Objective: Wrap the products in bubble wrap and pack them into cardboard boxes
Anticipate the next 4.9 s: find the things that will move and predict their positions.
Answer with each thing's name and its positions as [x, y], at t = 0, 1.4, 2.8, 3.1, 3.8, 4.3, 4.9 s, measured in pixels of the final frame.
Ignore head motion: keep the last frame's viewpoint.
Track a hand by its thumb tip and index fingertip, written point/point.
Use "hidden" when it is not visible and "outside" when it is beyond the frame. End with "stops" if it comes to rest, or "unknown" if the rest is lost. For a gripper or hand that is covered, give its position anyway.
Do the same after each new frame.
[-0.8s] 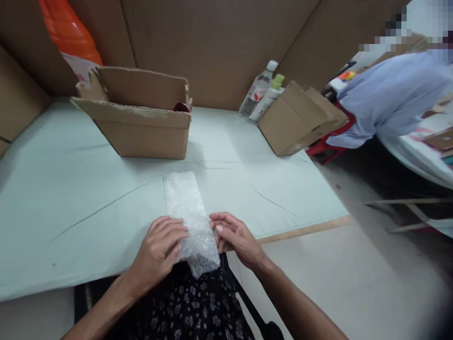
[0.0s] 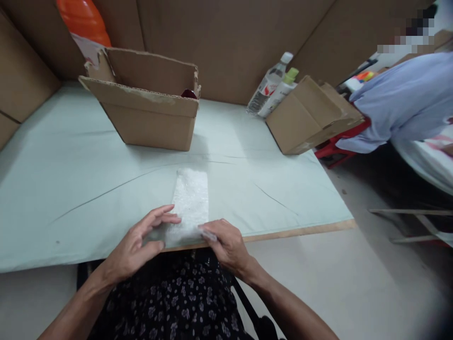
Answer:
bubble wrap strip: [190, 208] [189, 205] [223, 199] [241, 104] [143, 154] [151, 153] [151, 153]
cardboard box with snack packets: [147, 106] [147, 106] [145, 132] [141, 150] [143, 151] [144, 152] [181, 140]
left hand: [161, 237]/[173, 207] [165, 214]/[155, 197] [123, 161]/[136, 157] [88, 185]/[100, 177] [87, 181]/[96, 174] [75, 191]/[44, 165] [141, 179]/[125, 153]
right hand: [206, 233]/[193, 231] [199, 217]/[194, 210] [229, 198]/[225, 200] [237, 122]/[236, 115] [153, 153]/[151, 157] [220, 132]/[215, 126] [208, 160]/[210, 162]

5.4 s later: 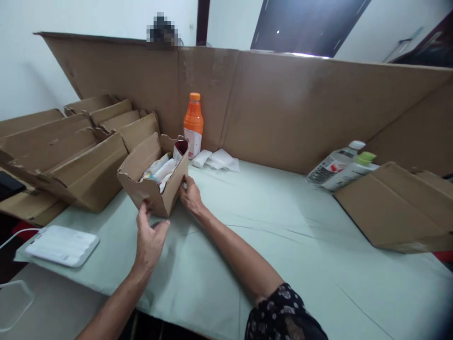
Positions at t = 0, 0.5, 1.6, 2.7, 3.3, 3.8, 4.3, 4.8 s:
cardboard box with snack packets: [156, 177] [158, 147] stops
cardboard box with white carton: [396, 208] [396, 208] [396, 208] [321, 230] [228, 212] [212, 208] [198, 204] [185, 199]
bubble wrap strip: [201, 159] [201, 159] [201, 159] [201, 159] [201, 159] [201, 159] [247, 156] [295, 217]
left hand: [167, 215]/[149, 197] [164, 169]/[151, 162] [205, 241]/[204, 225] [225, 248]/[219, 219] [199, 232]/[191, 219] unknown
right hand: [183, 186]/[181, 175] [177, 181]/[173, 169] [230, 249]/[227, 235] [378, 261]/[360, 254] [267, 256]/[256, 242] [226, 169]/[219, 171] [250, 161]/[252, 162] [336, 201]/[338, 201]

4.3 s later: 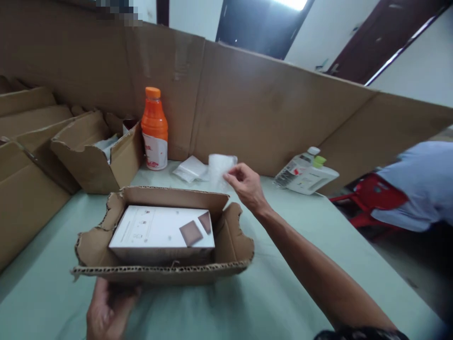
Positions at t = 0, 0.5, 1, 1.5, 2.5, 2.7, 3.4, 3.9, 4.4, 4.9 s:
cardboard box with white carton: [164, 238] [141, 238] [150, 238] [161, 247] [187, 199] stops
bubble wrap strip: [221, 170] [282, 248] [283, 294] [311, 317] [311, 317] [311, 317] outside outside outside outside
left hand: [134, 282]/[124, 256] [132, 283]/[118, 272] [135, 286]/[119, 272] [134, 282]/[119, 258] [169, 230]/[152, 205] [163, 232]/[144, 208] [187, 331]/[180, 281] outside outside outside
right hand: [225, 176]/[227, 177] [320, 226]/[319, 223] outside [214, 285]/[213, 248] [213, 236]/[214, 212] [225, 245]/[223, 222] outside outside outside outside

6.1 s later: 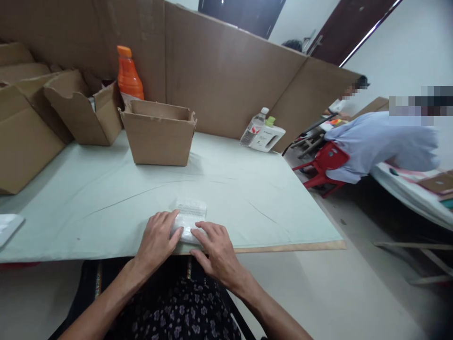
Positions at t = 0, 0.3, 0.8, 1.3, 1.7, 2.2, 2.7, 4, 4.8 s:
cardboard box with white carton: [159, 134] [159, 134] [159, 134] [159, 134] [159, 134] [159, 134] [167, 134] [153, 155] [191, 160]
bubble wrap strip: [189, 222] [184, 224] [183, 230] [168, 228] [176, 213] [189, 211] [196, 195] hidden [66, 112]
left hand: [178, 227]/[180, 214] [174, 227]/[165, 215] [177, 216]/[171, 207] [169, 213]/[157, 202] [163, 204]/[160, 195] [178, 203]/[181, 187] [151, 132]/[155, 129] [143, 174]/[153, 174] [164, 181]/[151, 160]
right hand: [195, 247]/[189, 234] [192, 227]/[187, 219] [190, 213]/[192, 216] [179, 220]/[177, 220] [176, 218]/[178, 210] [192, 197]/[192, 194] [203, 185]/[205, 187] [189, 147]/[190, 154] [206, 171]/[210, 165]

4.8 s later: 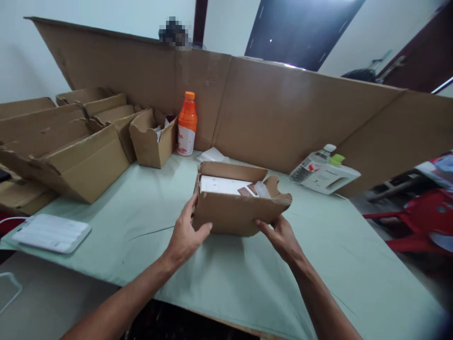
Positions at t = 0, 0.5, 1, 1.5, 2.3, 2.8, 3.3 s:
cardboard box with white carton: [237, 200] [124, 178] [115, 170] stops
bubble wrap strip: [261, 190] [261, 190] [261, 190] [261, 190] [261, 190] [261, 190] [143, 134]
left hand: [207, 222]/[197, 195] [129, 214]/[104, 196] [125, 203]/[97, 188] [160, 201]/[163, 194] [183, 187]/[179, 181] [180, 192]/[182, 188] [179, 192]/[182, 188]
right hand: [255, 217]/[257, 208] [160, 181]/[164, 169] [142, 201]/[147, 184] [149, 244]/[148, 220] [144, 188]/[143, 186] [137, 127]/[134, 131] [148, 120]/[147, 121]

